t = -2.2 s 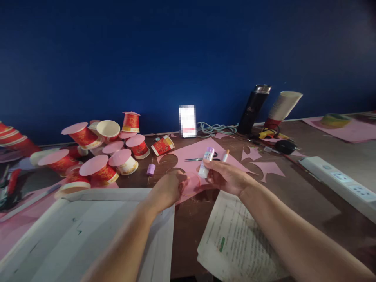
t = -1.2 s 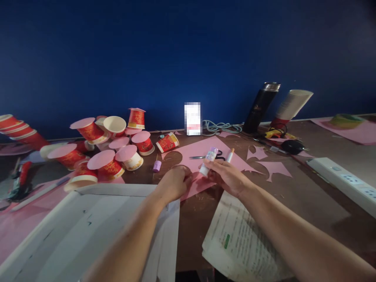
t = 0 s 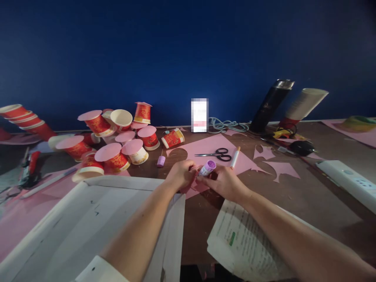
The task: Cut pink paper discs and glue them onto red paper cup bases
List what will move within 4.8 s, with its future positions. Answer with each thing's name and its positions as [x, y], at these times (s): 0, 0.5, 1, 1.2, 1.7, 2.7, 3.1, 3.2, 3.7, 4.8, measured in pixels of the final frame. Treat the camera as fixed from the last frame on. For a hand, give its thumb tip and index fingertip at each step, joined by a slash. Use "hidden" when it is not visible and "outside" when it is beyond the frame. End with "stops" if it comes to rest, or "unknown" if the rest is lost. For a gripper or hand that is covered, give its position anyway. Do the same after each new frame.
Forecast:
white and purple glue stick: [207, 169] [201, 171] [199, 175] [199, 176] [204, 169] [222, 152] [239, 143] [242, 144] [241, 146] [239, 145]
pink paper disc: [200, 180] [196, 182] [194, 184] [193, 184] [196, 183] [198, 173] [197, 155] [198, 154] [201, 155] [207, 172]
left hand: [199, 167]/[194, 175] [196, 168]/[194, 176] [197, 170]/[196, 175] [197, 169]/[196, 175] [195, 169]/[192, 177] [196, 168]/[194, 175] [192, 157]/[193, 157] [191, 156]/[192, 157] [193, 158]/[193, 160] [180, 151]/[175, 148]
right hand: [198, 178]/[201, 176] [198, 179]/[201, 177] [196, 186]/[198, 183] [195, 189]/[198, 187] [198, 176]/[205, 177] [218, 151]/[220, 165] [234, 143]/[234, 147] [235, 144]/[237, 146] [237, 143]/[237, 149] [237, 141]/[238, 144]

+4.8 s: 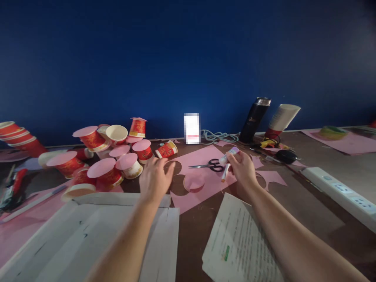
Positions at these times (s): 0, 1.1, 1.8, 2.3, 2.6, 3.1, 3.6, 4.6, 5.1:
white and purple glue stick: [229, 156] [207, 167] [206, 168] [201, 171] [204, 169] [234, 160] [230, 149] stops
purple glue stick cap: hidden [191, 177] [189, 178] [188, 180] [192, 178] [220, 157] [220, 147] stops
pink paper disc: [194, 181] [194, 181] [194, 181] [194, 181] [194, 181] [194, 182] [194, 170] [198, 164] [198, 165]
left hand: [173, 164]/[168, 161] [194, 181]/[195, 173] [194, 183]/[194, 177] [194, 184]/[196, 178] [198, 181]/[198, 176] [184, 178]/[186, 175] [182, 169]/[181, 165] [194, 170]/[191, 178] [195, 172]/[193, 178]
right hand: [227, 153]/[228, 155] [201, 174]/[202, 170] [198, 174]/[203, 172] [198, 177]/[202, 177] [199, 175]/[202, 176] [219, 157]/[215, 164] [202, 172]/[206, 161] [201, 170]/[208, 180] [201, 170]/[206, 180]

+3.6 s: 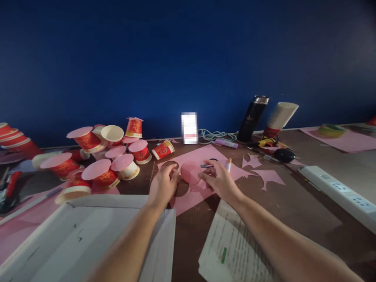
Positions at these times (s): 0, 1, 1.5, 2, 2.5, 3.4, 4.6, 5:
left hand: [179, 170]/[178, 166] [190, 171]/[187, 179] [191, 172]/[190, 179] [191, 173]/[192, 178] [196, 176]/[190, 181] [196, 179]/[191, 183] [198, 183]/[193, 185] [196, 180]/[191, 183]
right hand: [199, 173]/[203, 161] [198, 171]/[205, 180] [198, 170]/[203, 181] [197, 172]/[203, 181] [197, 173]/[202, 181] [195, 173]/[194, 173] [198, 172]/[196, 173] [199, 169]/[198, 175]

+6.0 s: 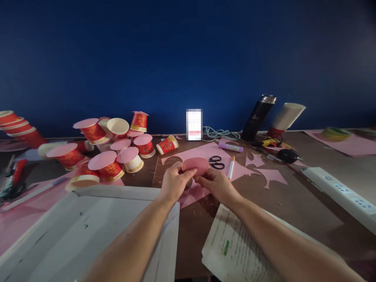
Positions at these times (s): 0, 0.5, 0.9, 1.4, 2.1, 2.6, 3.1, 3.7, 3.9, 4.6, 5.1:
pink paper disc: [196, 166] [196, 167] [196, 171] [198, 169] [198, 173] [201, 176] [202, 174] [210, 168] [213, 165] [210, 179] [227, 176]
red paper cup: [167, 145] [167, 145] [167, 145] [167, 145] [167, 145] [167, 145] [167, 145] [170, 143] [176, 145] [187, 176] [190, 177]
left hand: [196, 168]/[195, 168] [198, 169]/[196, 169] [183, 169]/[194, 166] [180, 164]/[183, 150] [193, 165]/[187, 172] [198, 169]/[195, 173] [173, 149]/[172, 147] [167, 150]/[165, 142] [173, 151]/[173, 140] [185, 174]/[181, 168] [198, 173]/[190, 155]
right hand: [195, 177]/[196, 179] [195, 175]/[193, 175] [203, 166]/[201, 170] [205, 169]/[201, 162] [202, 174]/[197, 162] [200, 175]/[197, 163] [202, 172]/[199, 162] [208, 166]/[205, 159] [211, 163]/[208, 156] [205, 171]/[205, 161] [224, 161]/[222, 160]

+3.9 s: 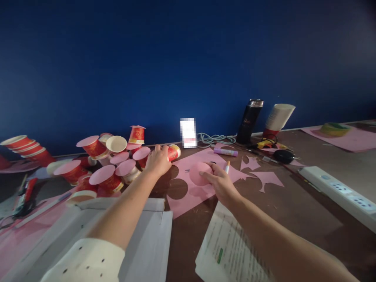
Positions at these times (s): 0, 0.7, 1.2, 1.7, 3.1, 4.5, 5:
white and purple glue stick: [228, 152] [228, 152] [228, 152] [228, 152] [223, 151] [209, 166] [239, 153]
purple glue stick cap: [218, 150] [218, 150] [218, 150] [218, 150] [217, 151] [192, 181] [171, 168]
pink paper disc: [201, 173] [200, 186] [219, 182] [213, 183] [201, 183] stops
red paper cup: [170, 154] [177, 186] [182, 186] [180, 185] [184, 189] stops
left hand: [168, 161]/[167, 150] [176, 184]/[173, 178] [189, 181]/[182, 164] [184, 187]/[172, 159] [170, 164]/[173, 167] [200, 184]/[187, 183] [176, 170]/[171, 174]
right hand: [202, 171]/[200, 164] [197, 178]/[198, 168] [217, 167]/[216, 166] [212, 170]/[210, 167] [222, 158]/[221, 152] [206, 160]/[200, 169] [241, 139]/[235, 150]

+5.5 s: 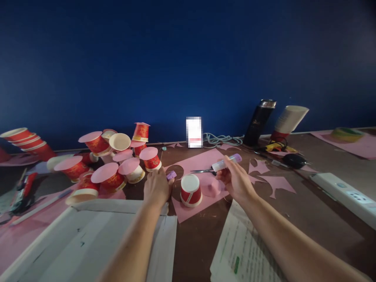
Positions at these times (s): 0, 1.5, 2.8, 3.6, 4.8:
white and purple glue stick: [226, 162] [212, 172] [211, 168] [213, 165] [203, 171]
left hand: [173, 174]/[167, 169] [201, 200]/[197, 187] [201, 200]/[199, 179] [204, 197]/[195, 176] [197, 180]/[195, 170]
right hand: [224, 158]/[221, 162] [204, 181]/[205, 177] [206, 175]/[204, 167] [207, 172]/[207, 165] [220, 167]/[213, 156]

